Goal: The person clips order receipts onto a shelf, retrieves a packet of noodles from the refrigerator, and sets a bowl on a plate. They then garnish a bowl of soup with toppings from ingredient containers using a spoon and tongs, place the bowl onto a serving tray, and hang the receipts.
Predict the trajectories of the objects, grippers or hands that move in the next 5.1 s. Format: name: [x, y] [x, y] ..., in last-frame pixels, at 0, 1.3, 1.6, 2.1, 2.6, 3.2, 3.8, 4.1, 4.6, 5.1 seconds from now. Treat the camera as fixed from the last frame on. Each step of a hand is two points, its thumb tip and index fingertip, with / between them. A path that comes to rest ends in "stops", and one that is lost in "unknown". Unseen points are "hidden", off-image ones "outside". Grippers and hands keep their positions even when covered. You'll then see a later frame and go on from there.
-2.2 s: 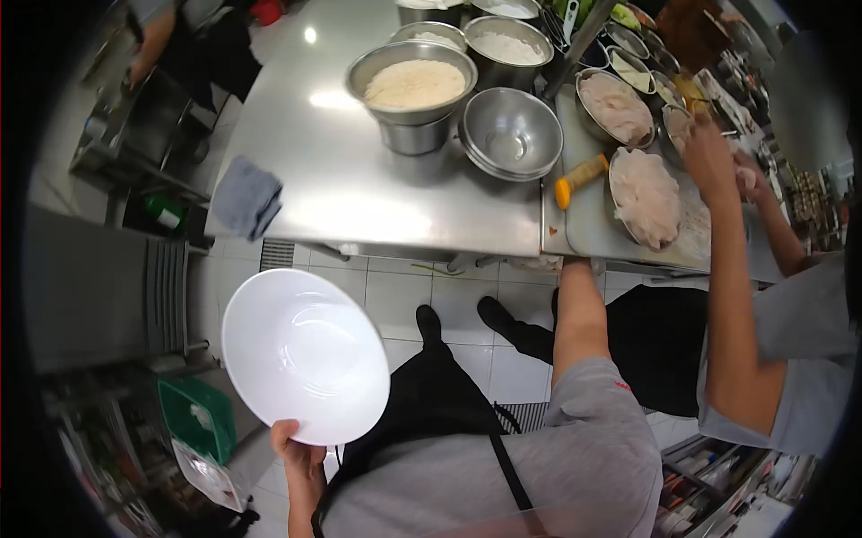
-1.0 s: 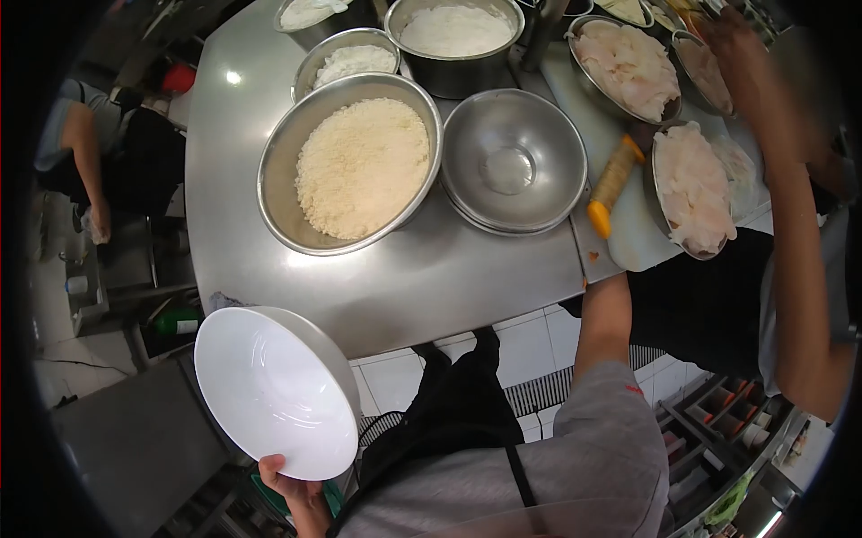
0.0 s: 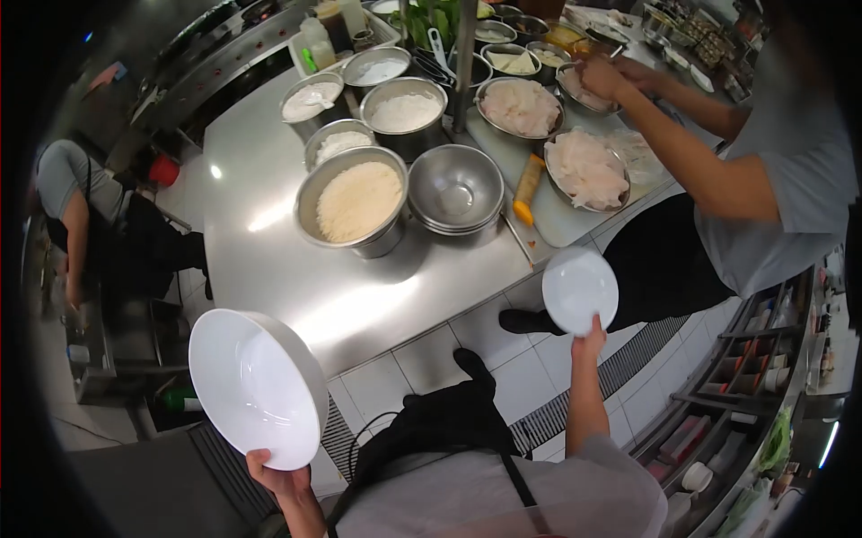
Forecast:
large empty white bowl: [257, 387] [220, 478] [221, 444] [247, 400] [253, 362] [245, 359] [195, 409] [187, 409] [234, 229] [171, 298]
small white plate: [580, 291] [274, 250] stops
white paper napkin: hidden hidden hidden hidden hidden hidden [227, 203] [250, 255] [254, 251] [258, 248]
left hand: [261, 447]/[257, 403] [245, 521]/[235, 492] [237, 494]/[229, 458] [271, 457]/[266, 427] [272, 424]/[267, 395] [263, 425]/[253, 387] [210, 460]/[205, 431] [197, 455]/[194, 433] [219, 257]/[239, 244] [169, 339]/[180, 312]
right hand: [596, 311]/[597, 304] [283, 267]/[288, 255] [360, 14]/[358, 18] unknown

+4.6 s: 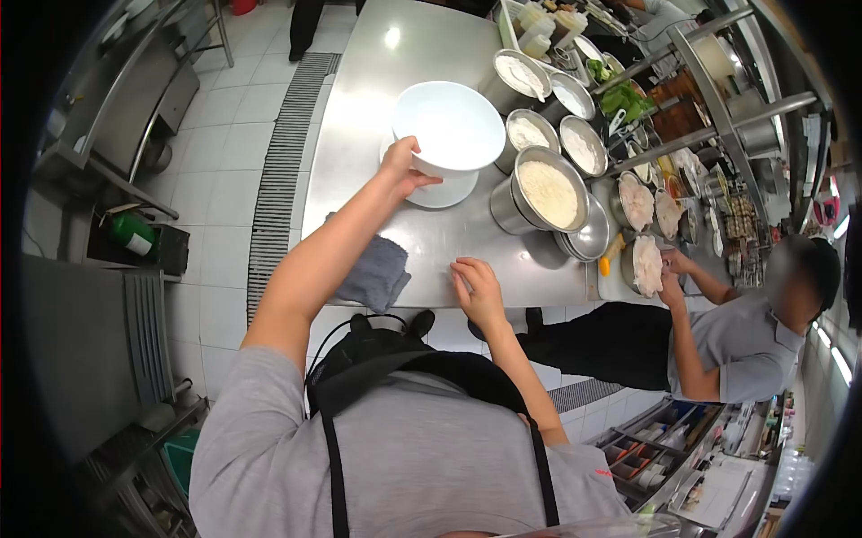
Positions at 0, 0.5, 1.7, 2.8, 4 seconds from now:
large empty white bowl: [448, 128] [336, 130] [445, 144] [440, 84] hidden
small white plate: [439, 187] [439, 187] [439, 187] [426, 118] hidden
white paper napkin: [427, 155] [427, 153] [523, 283] [547, 331] [613, 511]
left hand: [421, 139]/[422, 138] [301, 173]/[317, 151] [421, 155]/[413, 152] [427, 125]/[435, 127] [619, 508]/[619, 505]
right hand: [457, 272]/[456, 264] [421, 181]/[425, 175] [546, 299]/[542, 297] [560, 354]/[561, 352] [613, 523]/[613, 522]

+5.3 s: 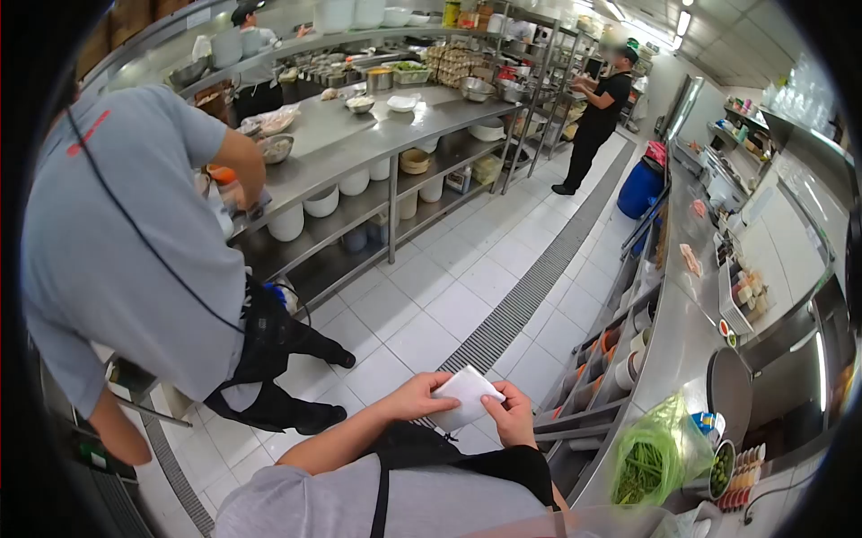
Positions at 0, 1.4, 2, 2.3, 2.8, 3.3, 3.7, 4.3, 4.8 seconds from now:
white paper napkin: [465, 397] [649, 296] [729, 280] [733, 279] hidden hidden hidden hidden hidden
left hand: [458, 401]/[465, 380] [603, 267]/[607, 266] [642, 250]/[644, 251] [643, 208]/[644, 209] [682, 240]/[686, 237] [700, 267]/[695, 276] [704, 280]/[698, 286] [688, 322]/[704, 322] [651, 460]/[664, 470]
right hand: [483, 396]/[484, 387] [651, 303]/[654, 299] [738, 286]/[740, 286] [739, 282]/[740, 284] [697, 281]/[703, 280] [688, 271]/[692, 271] [694, 278]/[693, 278] [676, 447]/[673, 456] [658, 481]/[652, 487]

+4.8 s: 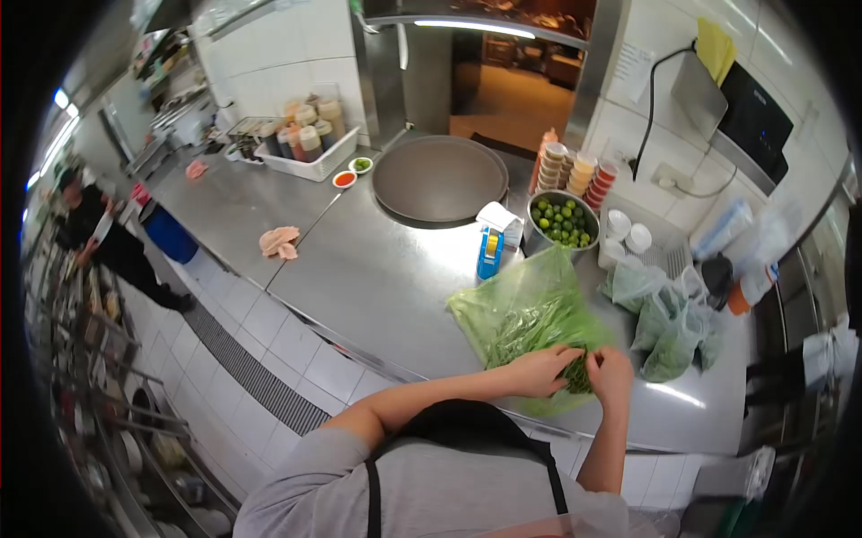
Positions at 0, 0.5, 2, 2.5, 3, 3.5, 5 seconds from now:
green plastic bag of vegetables: [532, 323] [533, 338] [556, 339] [522, 322] stops
left hand: [566, 377]/[580, 348] [588, 368]/[582, 361] [594, 381]/[605, 361] [447, 376]/[448, 363] [236, 364]/[235, 356] [163, 335]/[163, 332] [161, 187]/[159, 187]
right hand: [591, 353]/[596, 358] [601, 362]/[603, 361] [692, 333]/[695, 329] [648, 275]/[645, 264] [266, 256]/[262, 252] [275, 224]/[276, 221] [186, 174]/[187, 167]

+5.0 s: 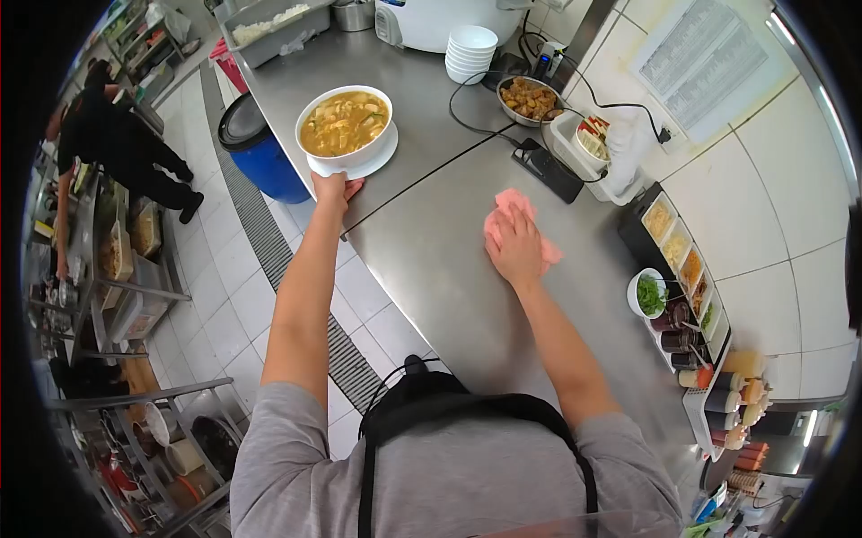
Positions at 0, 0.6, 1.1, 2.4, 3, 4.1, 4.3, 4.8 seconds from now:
pink cloth: [519, 229] [563, 325] [611, 416] [620, 434] [612, 412] [616, 428] stops
white bowl of soup: [345, 125] [429, 202] [551, 334] [623, 390] [615, 386] [619, 368] [615, 371] [593, 368]
white underplate: [364, 163] [439, 257] [534, 382] [594, 425] [586, 418] [581, 394] [580, 402] [574, 408]
left hand: [344, 171]/[333, 157] [400, 247]/[384, 222] [502, 352]/[496, 324] [568, 448]/[569, 443] [571, 378]/[568, 377] [590, 396]/[590, 401] [577, 394]/[576, 401] [542, 353]/[538, 363]
right hand: [494, 233]/[501, 211] [547, 337]/[554, 318] [617, 417]/[620, 405] [629, 429]/[639, 417] [628, 402]/[639, 388] [664, 427]/[665, 422] [664, 426]/[664, 422] [639, 428]/[641, 419]

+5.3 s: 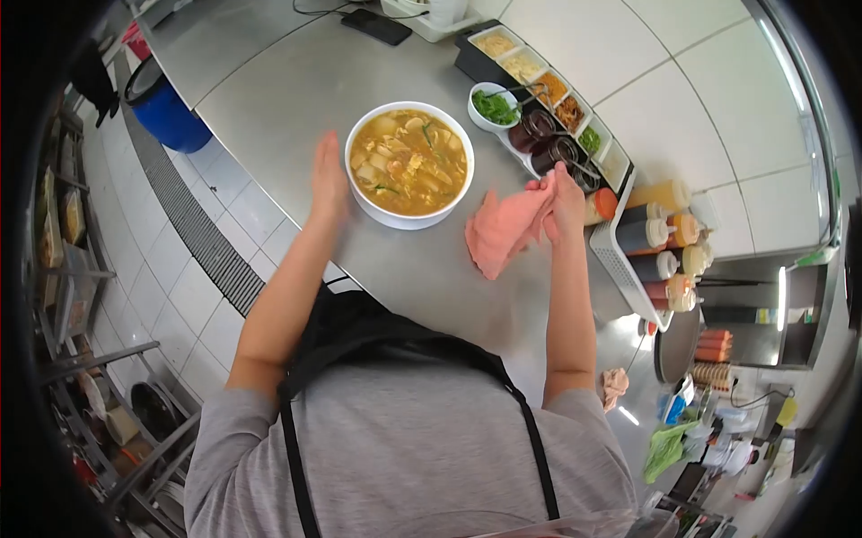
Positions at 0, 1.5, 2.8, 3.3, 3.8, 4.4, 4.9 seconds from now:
pink cloth: [509, 226] [463, 187] [473, 185] [465, 242] [311, 165] [302, 74] [302, 74]
white bowl of soup: [409, 161] [400, 144] [399, 147] [437, 165] [450, 166] [451, 162] [468, 169]
white underplate: [403, 223] [386, 202] [389, 208] [399, 212] [432, 224] hidden hidden
left hand: [342, 145]/[341, 139] [347, 130]/[343, 127] [355, 141]/[357, 144] [401, 207]/[408, 213] [301, 132]/[309, 134] [394, 180]/[391, 168] [419, 192]/[416, 174]
right hand: [566, 163]/[548, 171] [456, 146]/[450, 144] [469, 174]/[478, 166] [426, 242]/[435, 231] [616, 145]/[615, 143] [622, 143]/[618, 144] [604, 161]/[597, 154]

